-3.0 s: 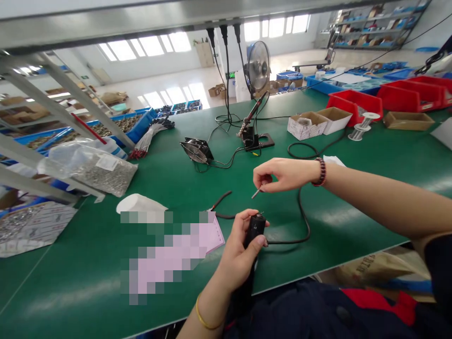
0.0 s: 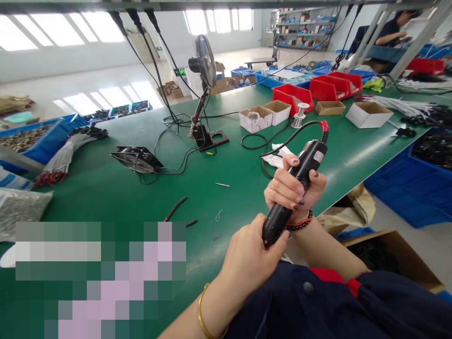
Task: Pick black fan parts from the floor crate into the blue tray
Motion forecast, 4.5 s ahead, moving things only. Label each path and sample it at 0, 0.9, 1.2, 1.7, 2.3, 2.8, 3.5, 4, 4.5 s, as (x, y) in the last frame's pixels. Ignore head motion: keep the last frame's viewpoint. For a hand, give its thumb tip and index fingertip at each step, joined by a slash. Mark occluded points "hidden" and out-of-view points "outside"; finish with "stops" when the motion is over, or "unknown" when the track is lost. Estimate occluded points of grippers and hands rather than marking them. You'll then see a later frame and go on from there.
black electric screwdriver: (294, 192) (328, 45) (305, 100) (299, 144) (300, 149) stops
white tissue: (274, 158) (274, 158) (274, 158) (274, 158) (263, 164) (242, 159) (263, 144) (259, 143) (259, 144)
small square black fan: (137, 160) (137, 160) (137, 160) (137, 160) (137, 160) (137, 160) (137, 160) (143, 164) (168, 163)
left hand: (281, 236)/(269, 239) (277, 221)/(273, 212) (265, 214)/(268, 210) (260, 221)/(263, 219) (229, 233)/(233, 231) (217, 218)/(218, 217) (215, 155)/(217, 154) (135, 164)/(140, 152) (165, 159)/(162, 147)
right hand: (314, 174)/(301, 166) outside/(290, 56) (289, 92)/(294, 92) (284, 141)/(289, 137) (275, 170)/(267, 163) (250, 165)/(248, 162) (260, 156)/(259, 154) (256, 156)/(255, 154) (257, 157)/(255, 154)

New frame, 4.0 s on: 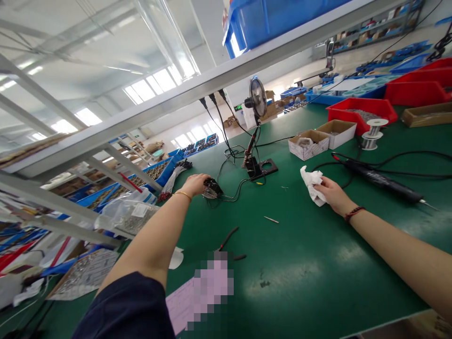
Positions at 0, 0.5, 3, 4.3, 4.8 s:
white tissue: (314, 186) (314, 186) (307, 195) hidden hidden
small square black fan: (211, 188) (227, 189) (228, 195) stops
left hand: (206, 188)/(210, 178) (226, 185)/(224, 174) unknown
right hand: (311, 186)/(310, 181) (313, 186)/(311, 181) (296, 197)/(299, 195) unknown

